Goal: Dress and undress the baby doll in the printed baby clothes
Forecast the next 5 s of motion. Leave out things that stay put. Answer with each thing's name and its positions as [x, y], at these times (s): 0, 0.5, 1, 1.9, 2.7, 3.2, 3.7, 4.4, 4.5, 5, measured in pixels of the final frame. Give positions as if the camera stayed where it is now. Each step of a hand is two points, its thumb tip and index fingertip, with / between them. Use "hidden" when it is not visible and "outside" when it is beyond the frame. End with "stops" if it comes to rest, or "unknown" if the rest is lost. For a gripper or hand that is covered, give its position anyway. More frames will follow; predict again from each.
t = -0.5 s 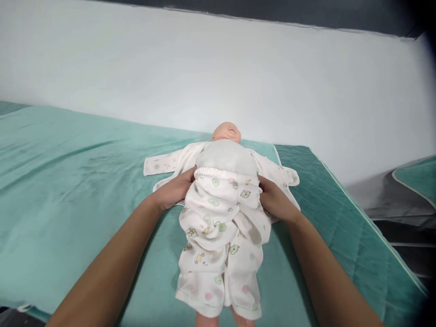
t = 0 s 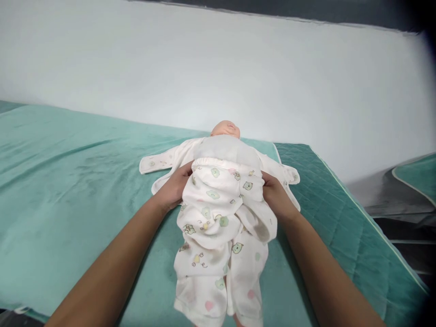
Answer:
printed baby pants: [223, 229] [230, 228] [229, 229] [228, 227] [227, 229] [225, 232] [225, 230] [223, 219] [223, 220] [224, 216]
baby doll: [225, 144] [226, 144] [225, 132] stops
left hand: [210, 177]/[213, 166] [210, 180]/[212, 170] [211, 178]/[213, 165] [210, 177]/[212, 166] [197, 169]/[200, 164] [213, 177]/[212, 172] [213, 173]/[213, 162] [210, 145]/[207, 149] [211, 146]/[208, 150] [211, 142]/[209, 146]
right hand: [247, 185]/[240, 174] [245, 184]/[241, 174] [249, 184]/[244, 173] [253, 180]/[250, 174] [260, 176]/[262, 176] [248, 185]/[253, 182] [249, 177]/[253, 181] [243, 151]/[248, 156] [243, 152]/[246, 156] [240, 148]/[240, 153]

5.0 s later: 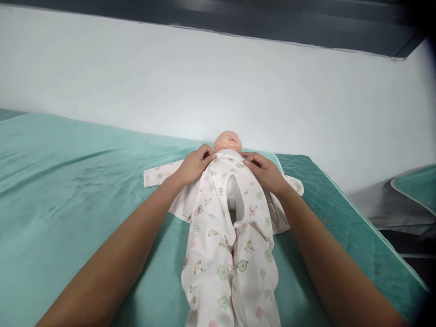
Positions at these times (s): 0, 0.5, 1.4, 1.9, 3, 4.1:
printed baby pants: [229, 234] [233, 225] [228, 229] [230, 228] [234, 229] [235, 231]
left hand: [215, 155]/[212, 159] [213, 150]/[212, 151] [199, 173]/[206, 164] [197, 180]/[202, 178] [210, 181]/[214, 185] [215, 188]/[219, 180]
right hand: [245, 162]/[244, 166] [243, 152]/[246, 156] [261, 180]/[252, 170] [255, 190]/[256, 193] [260, 181]/[250, 179] [252, 196]/[246, 183]

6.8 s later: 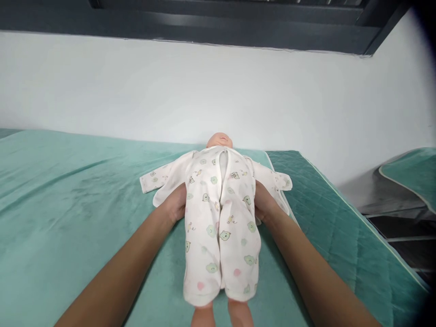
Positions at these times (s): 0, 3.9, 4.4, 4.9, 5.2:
printed baby pants: [221, 220] [218, 229] [219, 227] [218, 227] [216, 221]
right hand: [236, 184]/[235, 180] [238, 184]/[235, 180] [236, 184]/[233, 173] [242, 187]/[234, 171] [255, 179]/[252, 169]

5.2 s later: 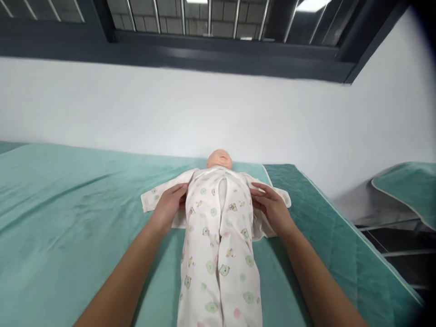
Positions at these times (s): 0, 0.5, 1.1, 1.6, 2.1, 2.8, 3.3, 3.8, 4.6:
printed baby pants: [219, 241] [217, 224] [218, 214] [218, 217] [218, 220] [217, 227] [220, 261] stops
left hand: [190, 185]/[194, 186] [206, 169]/[205, 172] [204, 171]/[200, 176] [206, 170]/[205, 174] [199, 167]/[199, 170] [198, 176]/[207, 173] [186, 220]/[193, 212] [196, 233]/[203, 231] unknown
right hand: [255, 196]/[252, 185] [233, 171]/[233, 174] [234, 173]/[233, 179] [234, 179]/[236, 184] [235, 169]/[237, 175] [240, 173]/[237, 172] [255, 216]/[251, 203] [248, 241]/[242, 237] [237, 248]/[229, 246]

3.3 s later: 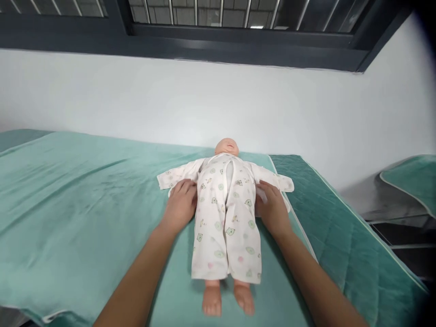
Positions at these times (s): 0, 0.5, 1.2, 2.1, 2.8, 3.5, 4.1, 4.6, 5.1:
printed baby shirt: [190, 172] [190, 172] [190, 172] [190, 172] [250, 185] [228, 186] stops
left hand: [196, 196]/[202, 190] [205, 207]/[211, 206] unknown
right hand: [258, 194]/[255, 184] [251, 215]/[245, 212] [241, 219]/[234, 217] [262, 230]/[255, 229] [294, 184]/[295, 187] [252, 175]/[249, 171] [232, 155]/[235, 160] [233, 153]/[229, 155] [228, 157]/[229, 157]

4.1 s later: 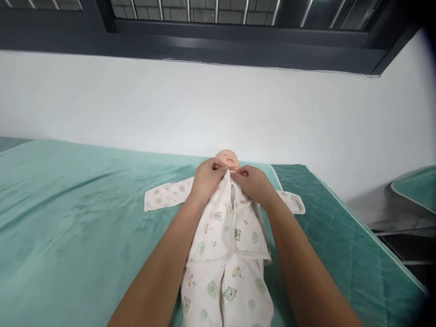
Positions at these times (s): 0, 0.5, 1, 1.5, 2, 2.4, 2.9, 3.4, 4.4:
left hand: [227, 166]/[225, 168] [227, 170]/[227, 171] [231, 169]/[226, 170] [226, 173]/[228, 170] [224, 172]/[227, 178] [220, 173]/[229, 172] [227, 187]/[227, 191] [232, 184]/[231, 188] [230, 190]/[228, 183]
right hand: [232, 173]/[237, 178] [234, 171]/[229, 172] [228, 177]/[229, 175] [227, 179]/[228, 172] [233, 177]/[230, 180] [233, 179]/[228, 177] [237, 188]/[240, 193] [237, 185]/[236, 188] [231, 197]/[231, 189]

